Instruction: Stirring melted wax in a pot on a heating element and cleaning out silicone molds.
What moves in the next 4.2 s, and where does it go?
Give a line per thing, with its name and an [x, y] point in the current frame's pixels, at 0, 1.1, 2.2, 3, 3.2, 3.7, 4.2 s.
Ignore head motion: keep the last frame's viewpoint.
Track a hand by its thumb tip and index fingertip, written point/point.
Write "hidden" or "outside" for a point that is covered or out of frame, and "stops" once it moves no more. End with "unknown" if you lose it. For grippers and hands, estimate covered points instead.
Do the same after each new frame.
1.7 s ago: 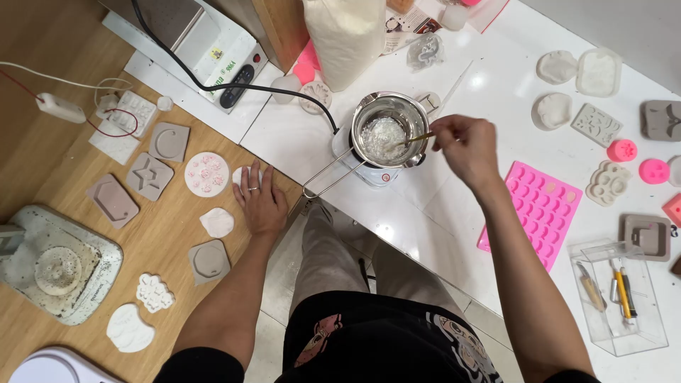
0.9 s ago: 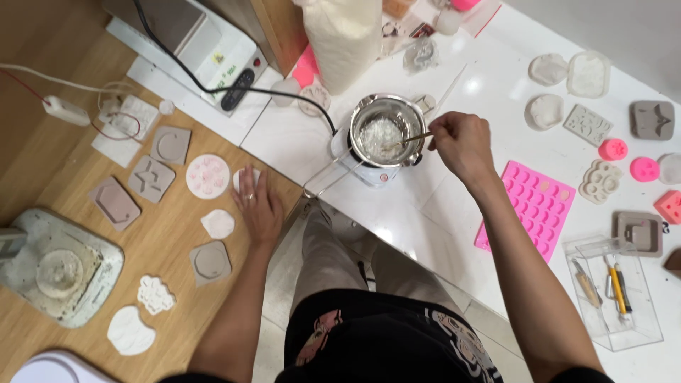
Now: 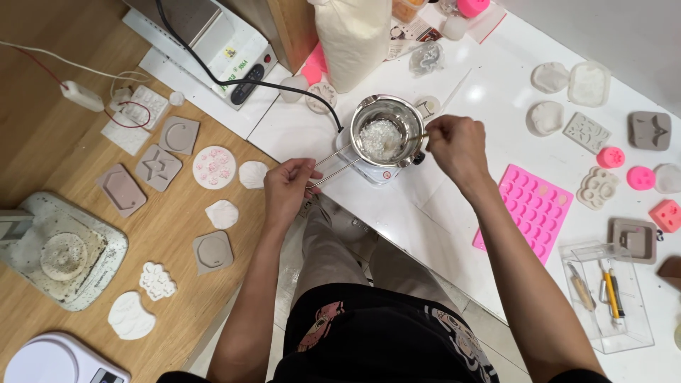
gold metal stirring spoon: [416, 137] [418, 154] [406, 125] [410, 125] [413, 127] [425, 131] [428, 136]
left hand: [310, 164]/[316, 164] [297, 210]/[309, 189] stops
right hand: [435, 134]/[426, 133] [445, 153]/[433, 149] [427, 134]/[414, 127] [431, 130]/[419, 126] [435, 132]/[422, 128] [445, 138]/[434, 135] [449, 138]/[441, 132]

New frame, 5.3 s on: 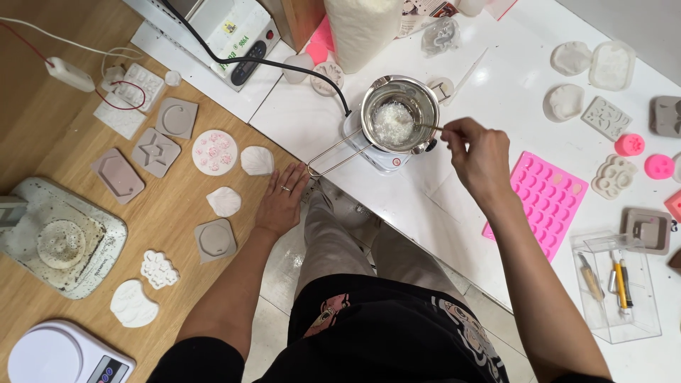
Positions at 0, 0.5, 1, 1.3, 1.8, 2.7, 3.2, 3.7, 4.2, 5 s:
gold metal stirring spoon: [428, 127] [425, 127] [420, 126] [427, 122] [423, 132] [420, 127] [417, 129] [412, 121] stops
right hand: [449, 135]/[446, 131] [444, 140]/[450, 148] [443, 139]/[446, 144] [452, 125]/[445, 119] [439, 133]/[432, 132] [441, 127]/[434, 127] [440, 129]/[432, 131] [441, 129]/[429, 127] [444, 124]/[429, 118] [443, 128]/[427, 121]

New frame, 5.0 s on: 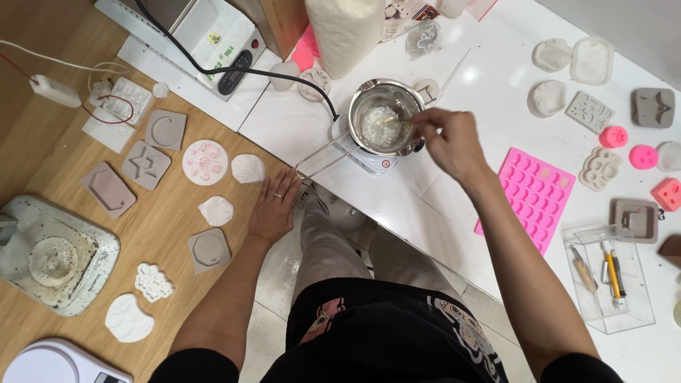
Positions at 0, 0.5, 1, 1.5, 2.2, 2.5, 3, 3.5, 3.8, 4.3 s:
right hand: [428, 130]/[412, 124] [434, 127]/[416, 120] [435, 127]/[420, 120] [463, 135]/[456, 136] [423, 140]/[417, 152] [421, 139]/[414, 151] [434, 140]/[438, 139] [417, 119]/[416, 112] [426, 115]/[420, 111] [441, 109]/[432, 107]

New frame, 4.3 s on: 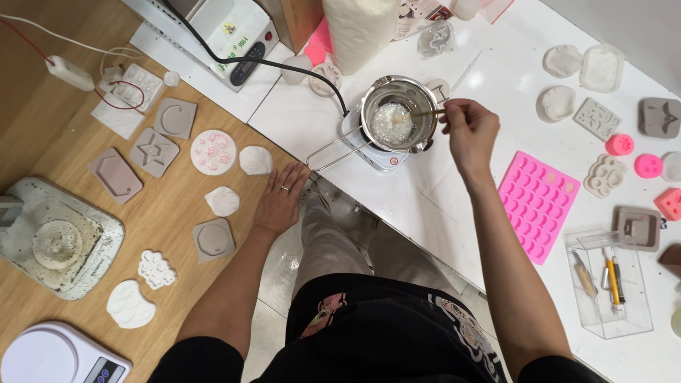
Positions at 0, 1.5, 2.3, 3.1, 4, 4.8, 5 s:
gold metal stirring spoon: [424, 114] [422, 109] [413, 121] [425, 115] [426, 122] [402, 134] [410, 125]
right hand: [452, 108]/[444, 105] [437, 109]/[428, 106] [432, 119]/[425, 115] [450, 116]/[442, 109] [446, 123]/[439, 120] [418, 149]/[410, 146] [424, 145]/[417, 141]

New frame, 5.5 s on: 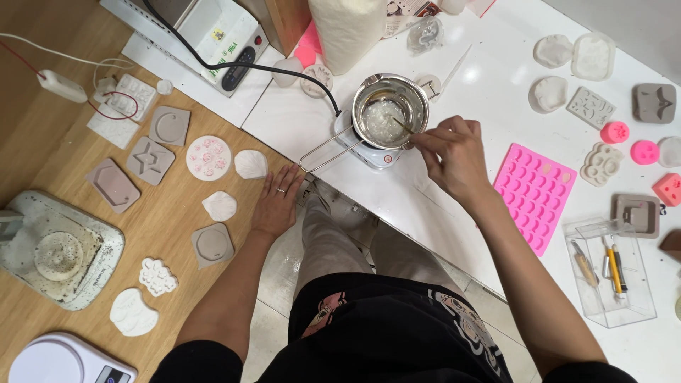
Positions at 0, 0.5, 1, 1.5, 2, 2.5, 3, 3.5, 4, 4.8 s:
gold metal stirring spoon: [403, 127] [403, 118] [396, 120] [401, 119] [402, 126] [399, 119] [402, 119] [404, 120] [398, 119] [394, 106]
right hand: [417, 143]/[412, 142] [417, 129]/[410, 124] [411, 131]/[403, 127] [417, 132]/[411, 127] [415, 137]/[409, 132] [411, 135]/[405, 130] [417, 134]/[411, 127] [417, 133]/[412, 126] [423, 132]/[421, 117] [570, 126]/[577, 121]

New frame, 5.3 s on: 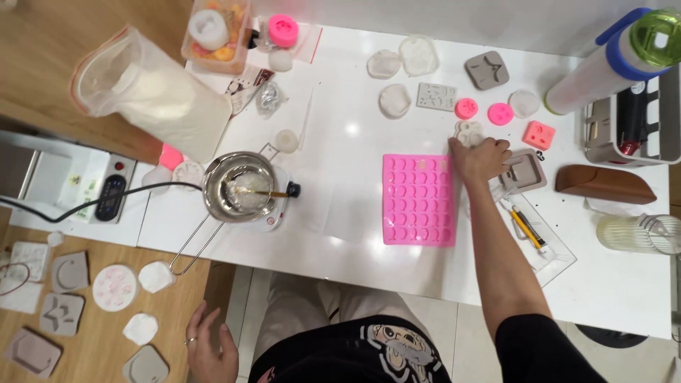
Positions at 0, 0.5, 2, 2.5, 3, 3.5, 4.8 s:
beige scalloped multi-cavity silicone mold: [469, 138] [480, 131] [320, 368] [314, 370] [301, 358] [306, 354] [312, 325]
left hand: [224, 329]/[220, 314] [308, 271]/[311, 257] outside outside outside/[296, 350] [269, 381]/[296, 353] [274, 367]/[283, 309]
right hand: [453, 139]/[485, 146] [467, 141]/[499, 132] [365, 338]/[342, 303] [360, 340]/[343, 304] [345, 299]/[329, 301] [337, 284]/[332, 309] [362, 334]/[346, 298]

